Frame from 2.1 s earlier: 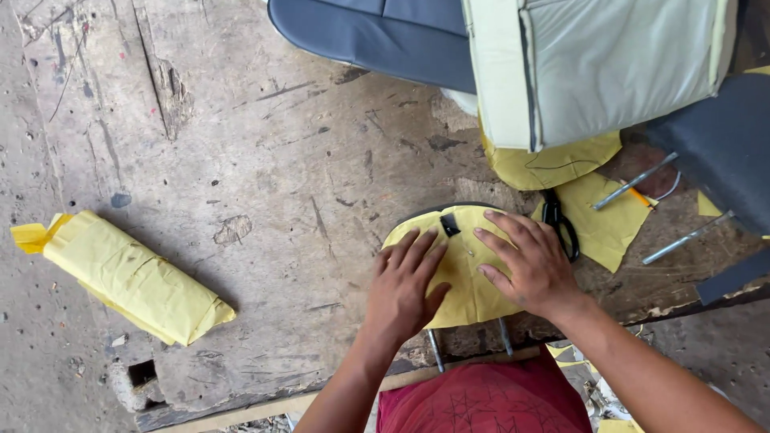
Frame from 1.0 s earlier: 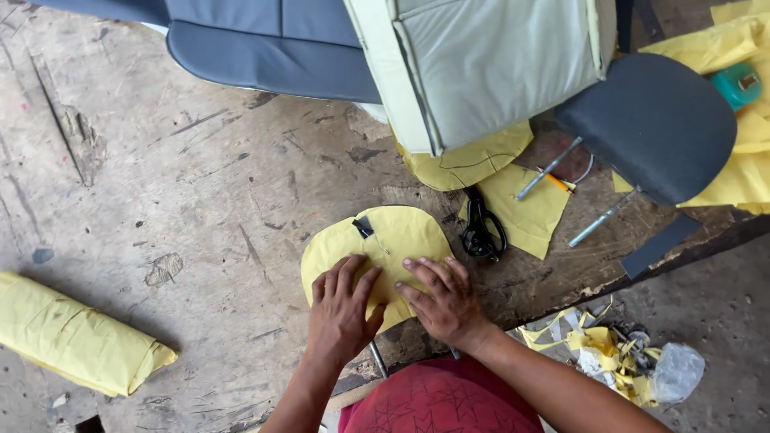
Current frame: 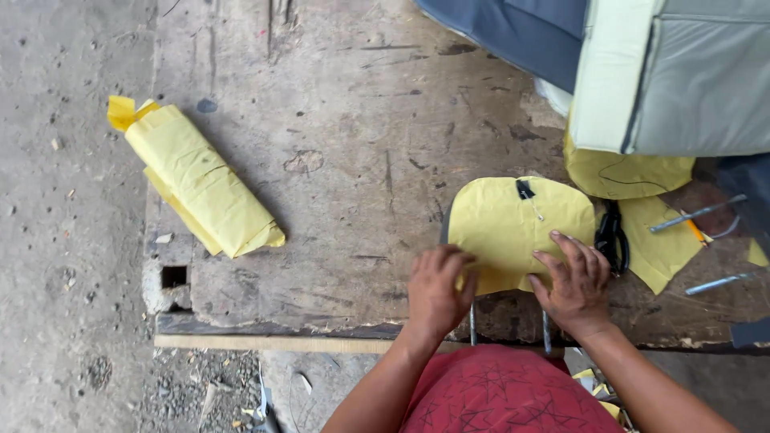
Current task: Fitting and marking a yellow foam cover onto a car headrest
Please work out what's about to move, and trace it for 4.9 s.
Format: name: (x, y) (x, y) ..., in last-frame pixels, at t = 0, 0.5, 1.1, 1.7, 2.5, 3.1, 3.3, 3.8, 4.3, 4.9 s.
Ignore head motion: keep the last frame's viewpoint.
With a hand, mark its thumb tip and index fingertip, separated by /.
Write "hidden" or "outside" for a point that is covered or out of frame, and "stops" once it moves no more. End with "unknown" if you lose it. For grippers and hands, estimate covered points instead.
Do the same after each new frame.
headrest with pinned yellow cover: (519, 236) (516, 238) (523, 237) (528, 233) (526, 234) (525, 232) (526, 232) (522, 233) (539, 242) (524, 241)
safety pin with black tab: hidden hidden (615, 257) (551, 246) (536, 254) (523, 250) (522, 245) (517, 246) (533, 267) (533, 267)
orange pencil: (694, 229) (694, 229) (694, 229) (694, 229) (694, 229) (694, 229) (694, 229) (694, 229) (728, 234) (746, 239)
left hand: (475, 269)/(476, 258) (508, 270)/(513, 247) (509, 275)/(518, 244) (510, 271)/(520, 239) (507, 271)/(518, 239) (509, 270)/(518, 236) (511, 270)/(521, 237) (511, 271)/(518, 238) (507, 241)/(479, 202) (479, 222)/(448, 209)
right hand: (526, 271)/(534, 252) (586, 264)/(596, 250) (625, 263)/(628, 256) (553, 249)/(561, 246) (532, 248)/(539, 251) (531, 256)/(537, 252) (531, 252)/(535, 248) (526, 249)/(534, 245) (723, 251)/(730, 250) (750, 251)/(754, 240)

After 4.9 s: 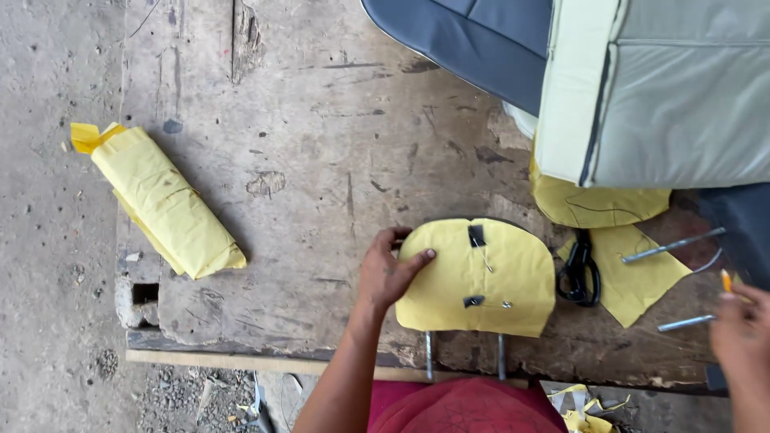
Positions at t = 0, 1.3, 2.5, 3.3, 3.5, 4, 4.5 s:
orange pencil: (727, 285) (441, 251) (437, 258) (419, 262) (420, 262) (415, 265) (423, 277)
left hand: (431, 253)/(406, 234) (431, 247)/(429, 249) (418, 257)/(419, 251) (417, 273)/(421, 250) (421, 279)/(412, 270) (421, 277)/(420, 275) (418, 292)/(411, 282)
right hand: (729, 297)/(737, 286) (447, 270)/(454, 253) (444, 276)/(448, 264) (432, 269)/(430, 264) (432, 269)/(430, 264) (428, 270)/(425, 270) (436, 283)/(431, 279)

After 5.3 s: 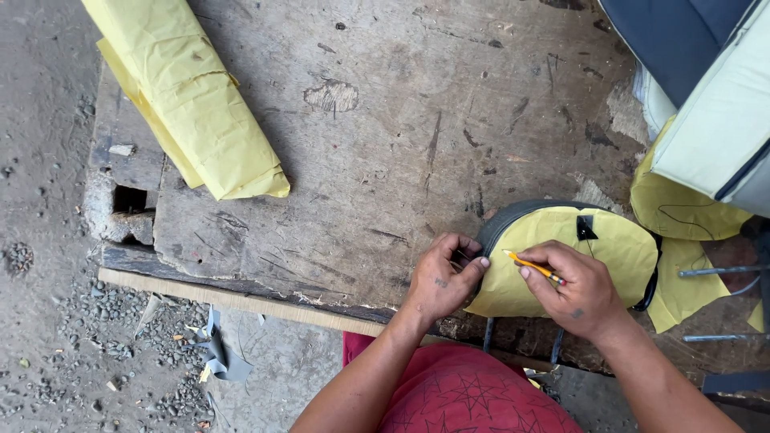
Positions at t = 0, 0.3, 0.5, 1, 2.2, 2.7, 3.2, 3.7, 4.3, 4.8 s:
headrest with pinned yellow cover: (564, 261) (558, 261) (558, 264) (561, 255) (554, 263) (566, 285) (546, 279) (546, 274) (544, 279) (541, 288)
orange pencil: (535, 267) (520, 292) (519, 301) (510, 295) (657, 273) (645, 303) (532, 309) (522, 297) (575, 276) (534, 286)
left hand: (485, 264)/(476, 253) (481, 291)/(464, 281) (487, 319)/(475, 303) (478, 290)/(469, 285) (490, 247)/(464, 214) (528, 279)/(478, 240) (489, 295)/(471, 271) (479, 296)/(471, 265) (533, 253)/(503, 200) (486, 277)/(477, 245)
right hand: (526, 266)/(522, 262) (512, 292)/(506, 288) (512, 302)/(506, 295) (501, 293)/(501, 291) (652, 282)/(656, 270) (631, 296)/(647, 288) (521, 308)/(515, 301) (514, 298)/(514, 296) (566, 284)/(566, 267) (527, 288)/(523, 279)

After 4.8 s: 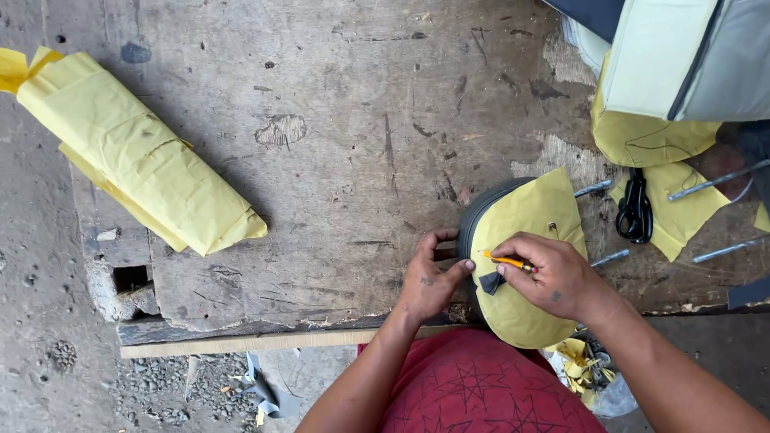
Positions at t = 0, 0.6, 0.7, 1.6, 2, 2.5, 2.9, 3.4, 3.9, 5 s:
headrest with pinned yellow cover: (525, 259) (521, 259) (524, 259) (515, 253) (510, 255) (514, 252) (523, 231) (538, 232) (517, 258) (528, 241)
orange pencil: (510, 261) (515, 232) (513, 228) (522, 232) (520, 229) (532, 224) (527, 237) (527, 238) (518, 225) (508, 234)
left hand: (470, 263)/(455, 235) (478, 240)/(457, 220) (477, 238)/(458, 220) (474, 220)/(466, 211) (481, 215)/(476, 204) (474, 214)/(473, 205) (501, 211)/(511, 191) (515, 185)/(523, 192) (494, 201)/(484, 205) (476, 216)/(495, 193)
right hand: (504, 265)/(498, 257) (506, 238)/(504, 223) (507, 232)/(504, 220) (514, 239)/(513, 228) (513, 235)/(512, 224) (524, 228)/(523, 221) (519, 244)/(518, 230) (522, 245)/(518, 233) (514, 229)/(509, 222) (503, 239)/(503, 235)

